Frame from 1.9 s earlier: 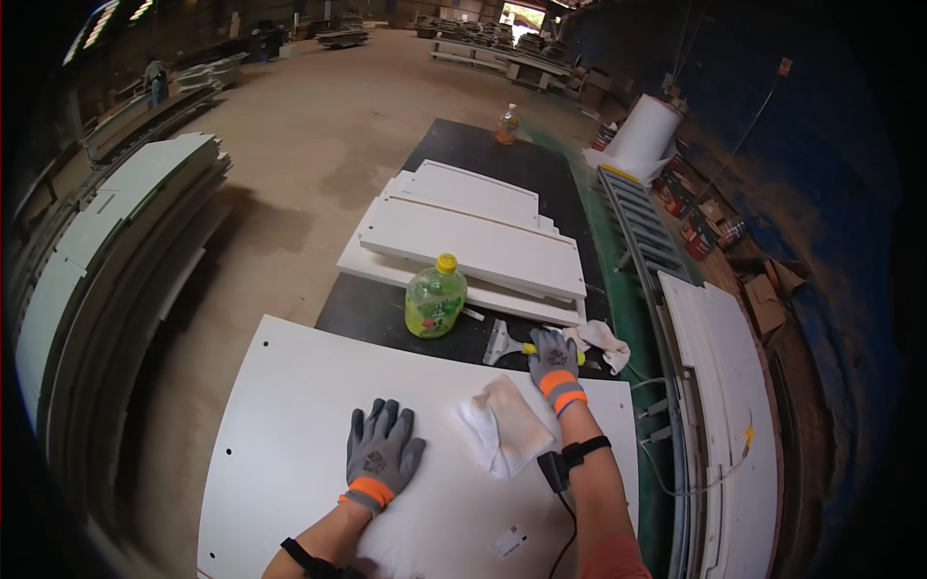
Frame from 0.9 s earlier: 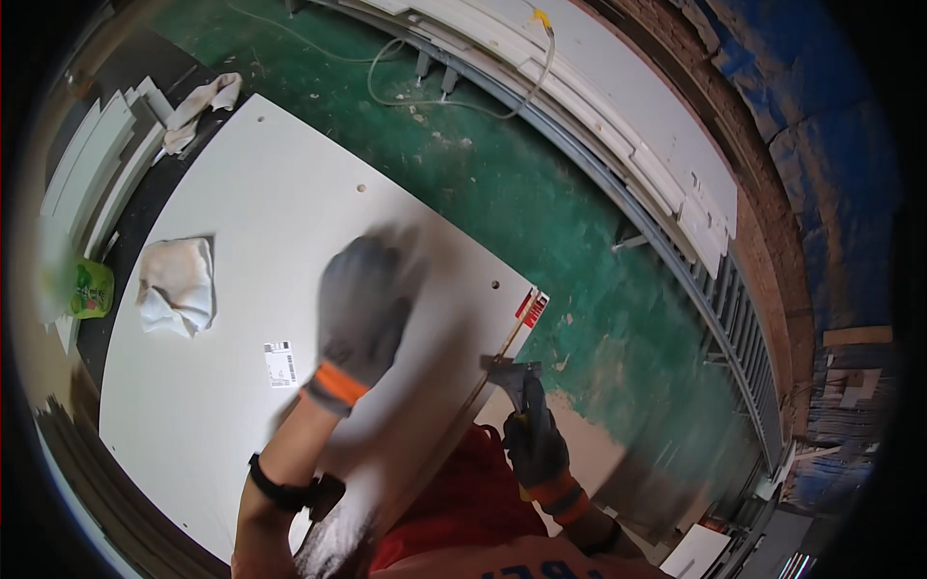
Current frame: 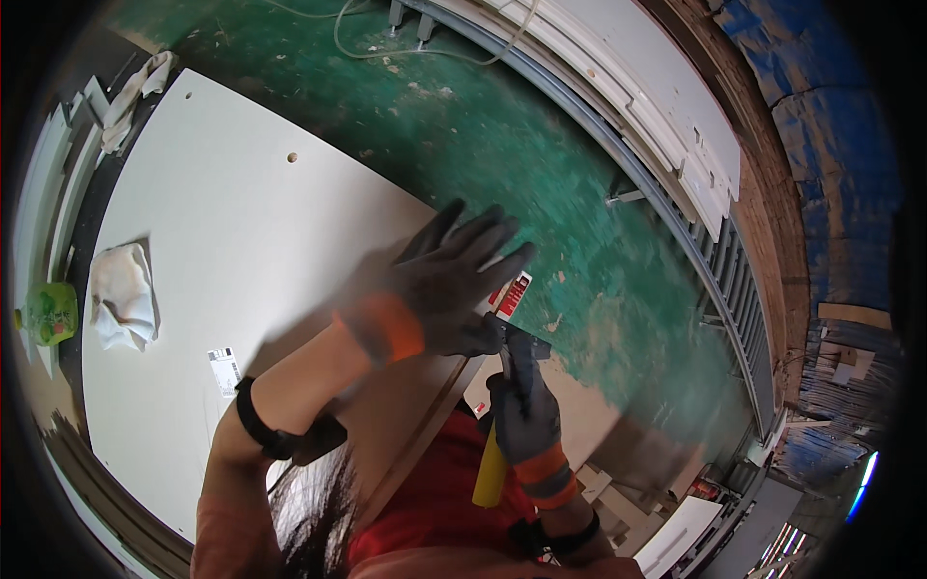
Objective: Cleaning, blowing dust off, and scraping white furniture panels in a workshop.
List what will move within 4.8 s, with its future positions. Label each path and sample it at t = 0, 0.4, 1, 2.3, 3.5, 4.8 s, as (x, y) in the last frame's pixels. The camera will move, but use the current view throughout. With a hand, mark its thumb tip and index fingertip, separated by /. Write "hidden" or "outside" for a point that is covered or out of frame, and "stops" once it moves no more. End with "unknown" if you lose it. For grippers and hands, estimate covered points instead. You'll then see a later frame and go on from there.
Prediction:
scraper with yellow handle: (508, 405) (498, 404) (494, 406) (502, 407) (504, 409) (534, 404)
left hand: (499, 332)/(524, 242) (484, 333)/(532, 260) (498, 343)/(526, 272) (495, 334)/(527, 265) (508, 333)/(531, 267) (499, 321)/(517, 295)
right hand: (506, 390)/(516, 341) (499, 388)/(508, 344) (499, 388)/(508, 343) (498, 388)/(510, 343) (512, 380)/(515, 334) (543, 384)/(560, 339)

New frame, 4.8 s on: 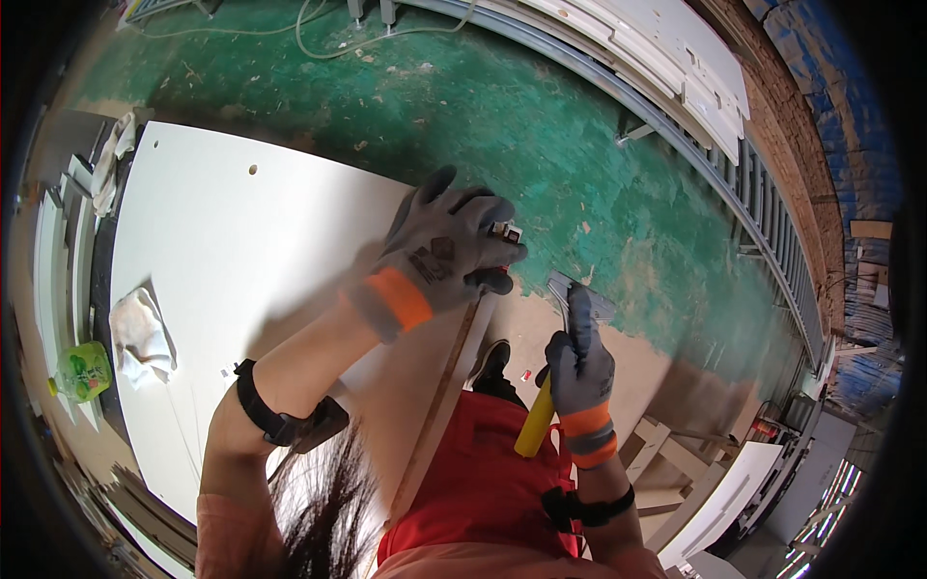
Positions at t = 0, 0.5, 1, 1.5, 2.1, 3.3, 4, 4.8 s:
scraper with yellow handle: (559, 369) (551, 378) (561, 375) (482, 257) (352, 183) stops
red and white sticker label: (507, 240) (511, 236) hidden hidden (525, 249) (536, 250) stops
left hand: (499, 286)/(513, 253) (490, 271)/(497, 258) (496, 264)/(497, 253) (515, 390)/(509, 283) (391, 261)/(394, 217) (397, 273)/(387, 221) (389, 272)/(382, 211) (383, 244)/(384, 224)
right hand: (565, 346)/(576, 294) (556, 359)/(569, 309) (567, 354)/(585, 301) (515, 268)/(532, 176) (534, 288)/(533, 248) (542, 288)/(543, 270) (547, 272)/(557, 267) (553, 267)/(569, 260)

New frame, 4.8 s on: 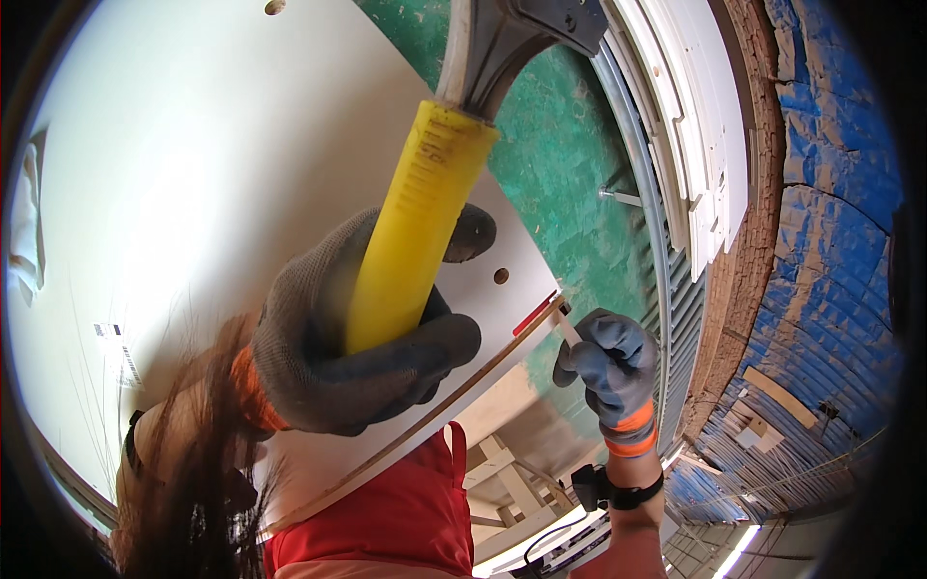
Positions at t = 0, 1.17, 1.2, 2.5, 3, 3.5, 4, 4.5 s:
scraper with yellow handle: (452, 138) (431, 141) (426, 140) (597, 372) (594, 379) (590, 370) (587, 377) (586, 397)
red and white sticker label: (566, 327) (664, 379) (657, 383) (573, 468) (546, 465) (566, 452) (562, 446) (564, 429)
left hand: (463, 299)/(452, 240) (430, 307)/(449, 222) (426, 308)/(445, 221) (555, 468)/(578, 397) (534, 477)/(557, 452) (547, 483)/(576, 384) (550, 471)/(585, 376) (552, 444)/(599, 366)
right hand: (568, 353)/(587, 356) (683, 391)/(663, 380) (674, 400)/(655, 379) (609, 507)/(576, 414) (554, 483)/(574, 381) (580, 446)/(573, 416) (578, 452)/(586, 435) (556, 452)/(583, 435)

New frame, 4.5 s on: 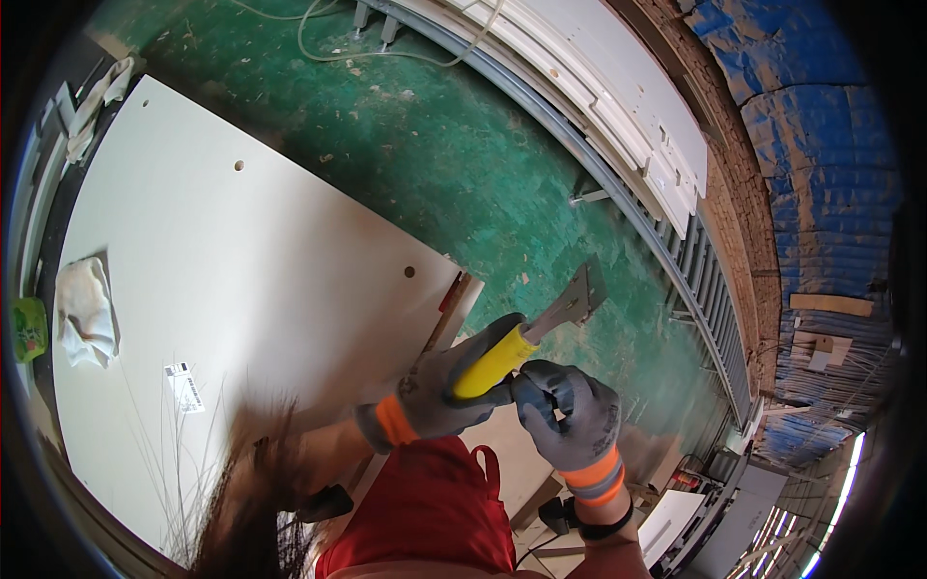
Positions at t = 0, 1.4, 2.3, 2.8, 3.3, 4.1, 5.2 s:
scraper with yellow handle: (520, 342) (525, 353) (520, 332) (528, 344) (493, 402) (465, 408) (455, 407)
left hand: (513, 392)/(516, 312) (502, 396)/(518, 317) (499, 402)/(517, 364) (510, 407)/(503, 324) (436, 339)/(450, 229) (445, 331)/(455, 245) (440, 313)/(452, 249)
right hand: (523, 401)/(536, 377) (517, 434)/(507, 379) (590, 356)/(617, 324) (547, 376)/(554, 325) (487, 399)/(516, 341) (455, 404)/(467, 348) (459, 392)/(460, 335)

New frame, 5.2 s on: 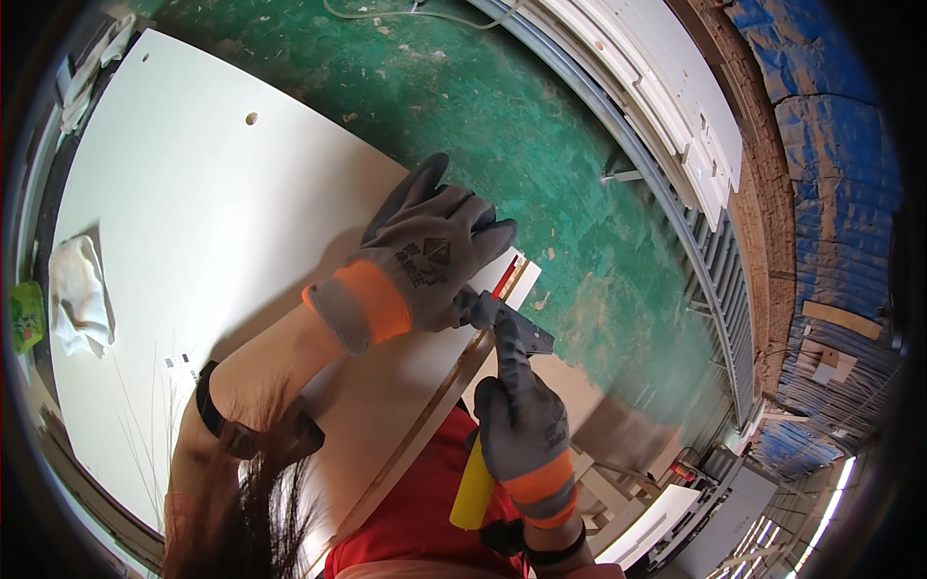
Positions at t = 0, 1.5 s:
scraper with yellow handle: (494, 405) (568, 377)
left hand: (485, 300)/(505, 227) (477, 434)/(508, 364)
right hand: (499, 389)/(505, 325) (572, 359)/(625, 296)

